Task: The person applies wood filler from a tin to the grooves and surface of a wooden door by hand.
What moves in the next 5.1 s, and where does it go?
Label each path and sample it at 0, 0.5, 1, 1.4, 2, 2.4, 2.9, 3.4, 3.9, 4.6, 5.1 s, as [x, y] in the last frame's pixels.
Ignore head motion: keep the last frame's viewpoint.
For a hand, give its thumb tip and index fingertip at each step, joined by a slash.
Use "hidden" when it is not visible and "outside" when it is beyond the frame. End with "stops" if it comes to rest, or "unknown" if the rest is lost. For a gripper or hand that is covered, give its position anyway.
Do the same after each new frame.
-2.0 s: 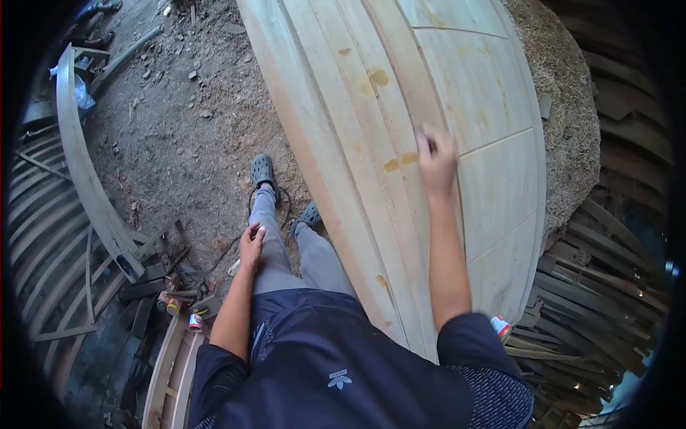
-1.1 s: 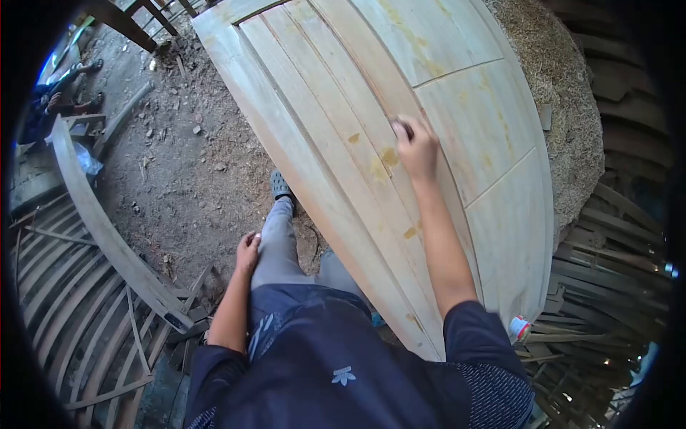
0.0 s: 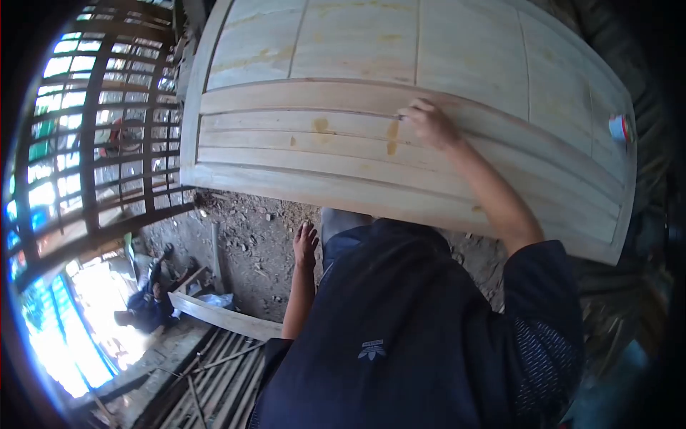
small folded piece of sandpaper: [405, 113] [387, 112] [362, 109] [373, 111] [324, 107] [354, 110] [287, 108] [231, 111] [205, 111] [209, 112] [421, 120]
right hand: [405, 119]/[401, 115] [391, 115]/[386, 111] [365, 111]/[359, 109] [370, 113]/[365, 112] [336, 109]/[333, 107] [361, 109]/[356, 106] [284, 107]/[283, 103] [229, 110]/[232, 107] [204, 114]/[205, 111] [207, 114]/[209, 112] [422, 119]/[420, 116]

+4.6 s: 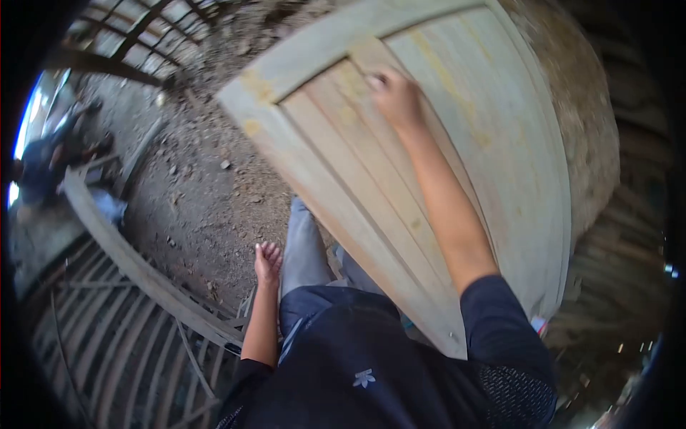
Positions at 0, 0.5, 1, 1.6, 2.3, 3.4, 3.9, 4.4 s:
small folded piece of sandpaper: [377, 78] [483, 282] [481, 267] [474, 259] [472, 249] [468, 243] [475, 265] [465, 241]
left hand: [255, 244]/[268, 241] [286, 256]/[288, 256] [332, 284]/[324, 280] [332, 279]/[325, 274] [321, 291]/[319, 289] [319, 291]/[318, 289] [330, 283]/[326, 280] [347, 278]/[335, 271]
right hand: [373, 79]/[374, 76] [484, 282]/[486, 280] [481, 268]/[482, 265] [472, 256]/[473, 253] [470, 248]/[473, 245] [469, 246]/[470, 243] [474, 262]/[476, 259] [466, 241]/[468, 240]

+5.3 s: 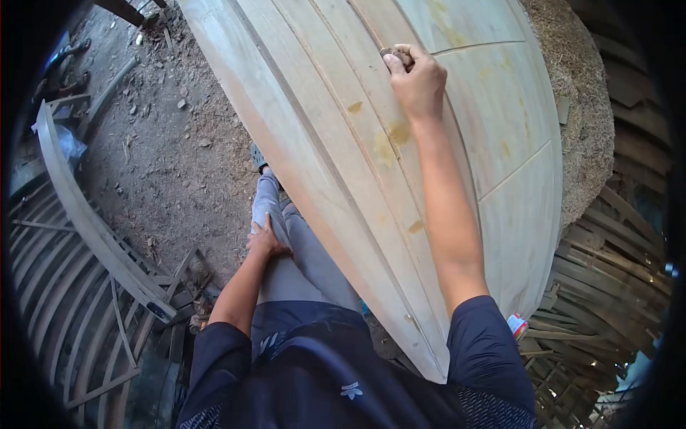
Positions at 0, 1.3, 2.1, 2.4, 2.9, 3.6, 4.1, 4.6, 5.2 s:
small folded piece of sandpaper: [396, 56] outside outside outside [396, 49] [470, 272] [471, 279] [467, 256] [446, 161]
left hand: [290, 253]/[265, 213] [267, 218]/[243, 203] [215, 208]/[215, 211] [215, 205]/[215, 207] [216, 228]/[213, 225] [220, 228]/[215, 219] [233, 226]/[227, 216] [233, 239]/[226, 232] [242, 247]/[235, 235]
right hand: [398, 61]/[402, 60] outside outside outside [400, 51]/[404, 49] [469, 272]/[471, 272] [472, 280]/[474, 278] [467, 255]/[467, 254] [448, 161]/[447, 159]

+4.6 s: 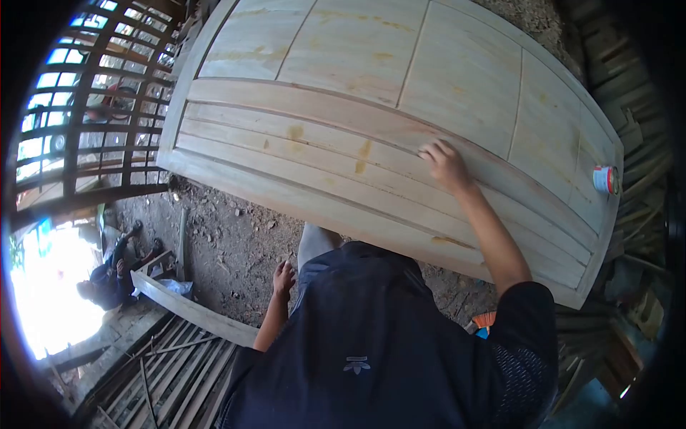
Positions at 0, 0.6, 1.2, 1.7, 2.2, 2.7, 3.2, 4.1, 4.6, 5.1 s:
small folded piece of sandpaper: [423, 152] [319, 120] [288, 113] [234, 104] [227, 104] [188, 100] [198, 101] [184, 100] [197, 100] [194, 98]
left hand: [288, 260]/[287, 260] [295, 262]/[294, 259] [263, 268]/[270, 269] [215, 233]/[222, 235] [182, 186]/[199, 185] [185, 159]/[188, 169] stops
right hand: [421, 152]/[423, 151] [320, 119]/[320, 119] [287, 112]/[287, 108] [234, 104]/[233, 102] [229, 105]/[229, 103] [189, 99]/[189, 97] [196, 103]/[198, 101] [184, 100]/[185, 99] [195, 101]/[197, 99] [192, 100]/[193, 95]

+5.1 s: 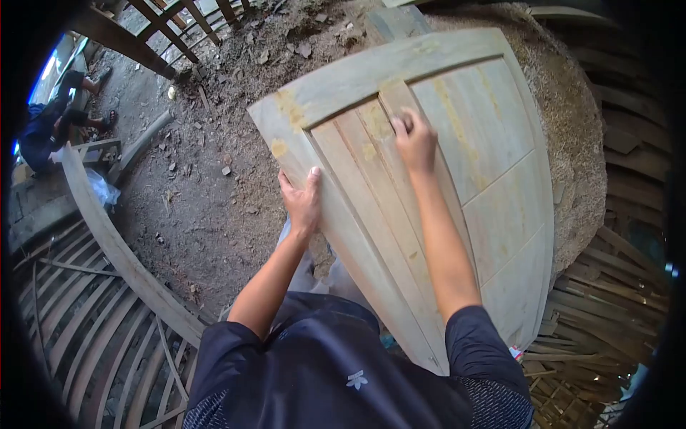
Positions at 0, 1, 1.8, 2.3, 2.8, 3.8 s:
small folded piece of sandpaper: [401, 119] [395, 111] [413, 150] [415, 152] [410, 144] [393, 110]
left hand: [316, 167]/[293, 161] [318, 170]/[292, 161] [314, 170]/[287, 162] [317, 171]/[290, 161] [316, 172]/[291, 168] [330, 181]/[280, 168]
right hand: [398, 118]/[403, 112] [397, 120]/[400, 116] [410, 157]/[412, 148] [411, 151]/[416, 149] [408, 142]/[410, 139] [394, 113]/[397, 111]

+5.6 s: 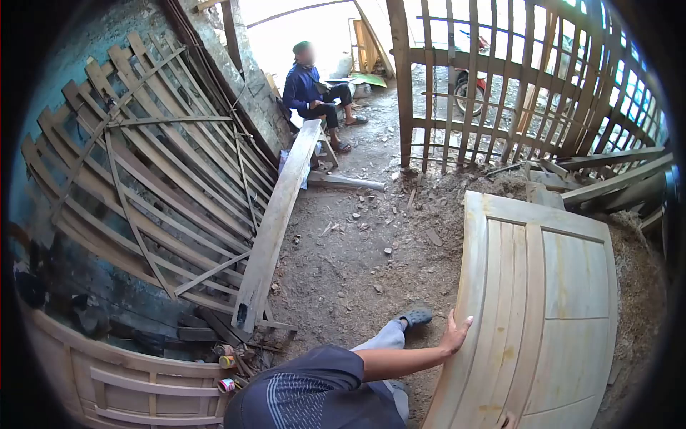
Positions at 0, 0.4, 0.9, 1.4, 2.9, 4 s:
small folded piece of sandpaper: [505, 420] hidden hidden hidden [531, 245] [510, 407]
left hand: [472, 317]/[451, 309] [472, 299]/[455, 298] [474, 302]/[454, 300] [469, 339]/[450, 333] [477, 251]/[465, 250] [471, 278]/[471, 287]
right hand: [508, 413]/[510, 410] [517, 390]/[518, 388] outside outside [530, 243]/[532, 246] [508, 410]/[509, 411]

